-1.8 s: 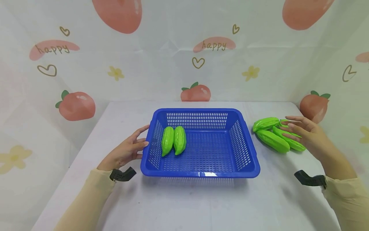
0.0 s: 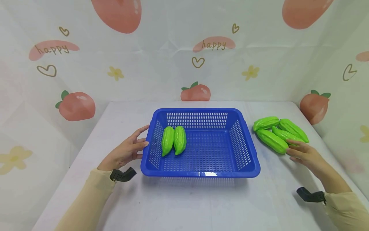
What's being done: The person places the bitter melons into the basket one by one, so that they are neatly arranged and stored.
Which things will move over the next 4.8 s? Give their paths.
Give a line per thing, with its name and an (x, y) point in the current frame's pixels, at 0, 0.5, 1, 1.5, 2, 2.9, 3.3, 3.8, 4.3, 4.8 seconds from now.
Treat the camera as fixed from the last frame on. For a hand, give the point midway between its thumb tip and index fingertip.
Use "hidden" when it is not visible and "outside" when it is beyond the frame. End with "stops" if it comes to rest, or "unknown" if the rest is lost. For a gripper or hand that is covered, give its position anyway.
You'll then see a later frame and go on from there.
green bitter melon: (272, 141) (271, 141) (270, 141) (271, 141) (272, 139) (277, 134) (279, 121) (267, 113) (245, 110) (216, 112)
right hand: (287, 147) (279, 147) (277, 147) (277, 147) (279, 142) (283, 123) (288, 109) (278, 100) (252, 95) (217, 96)

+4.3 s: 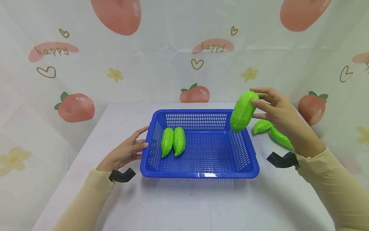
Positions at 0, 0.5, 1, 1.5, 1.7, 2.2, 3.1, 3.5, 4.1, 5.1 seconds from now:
green bitter melon: (244, 112) (215, 113) (200, 126) (195, 137) (194, 140) (192, 140) stops
right hand: (251, 96) (216, 97) (199, 111) (194, 122) (192, 125) (191, 126) (190, 130) stops

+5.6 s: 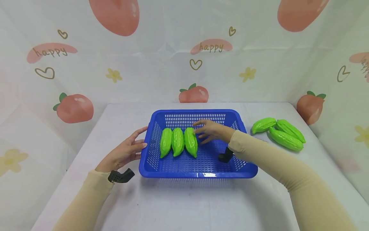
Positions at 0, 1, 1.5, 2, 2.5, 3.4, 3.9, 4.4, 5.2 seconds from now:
right hand: (192, 128) (242, 95) (277, 97) unknown

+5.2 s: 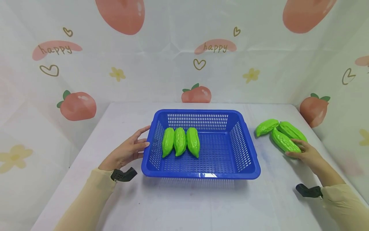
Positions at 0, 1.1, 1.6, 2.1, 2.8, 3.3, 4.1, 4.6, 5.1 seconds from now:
green bitter melon: (285, 143) (286, 141) (286, 124) (269, 110) (228, 109) (214, 121) (208, 137) (207, 141) (205, 142)
right hand: (288, 147) (291, 137) (296, 119) (281, 100) (232, 96) (214, 107) (204, 125) (204, 129) (202, 130)

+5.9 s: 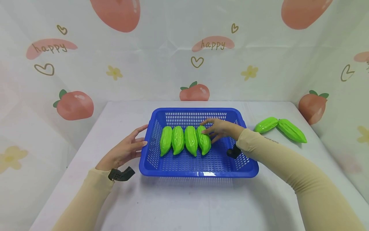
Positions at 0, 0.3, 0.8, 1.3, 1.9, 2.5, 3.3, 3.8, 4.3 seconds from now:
right hand: (200, 129) (200, 129) (200, 128) (203, 118) (228, 88) (278, 88) (300, 105) unknown

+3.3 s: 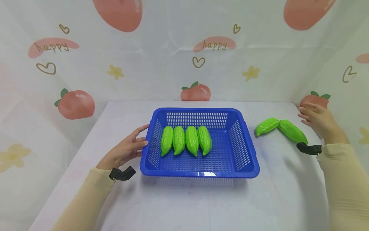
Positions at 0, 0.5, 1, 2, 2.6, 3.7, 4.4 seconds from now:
green bitter melon: (293, 132) (293, 132) (293, 132) (293, 132) (292, 121) (251, 105) (224, 122)

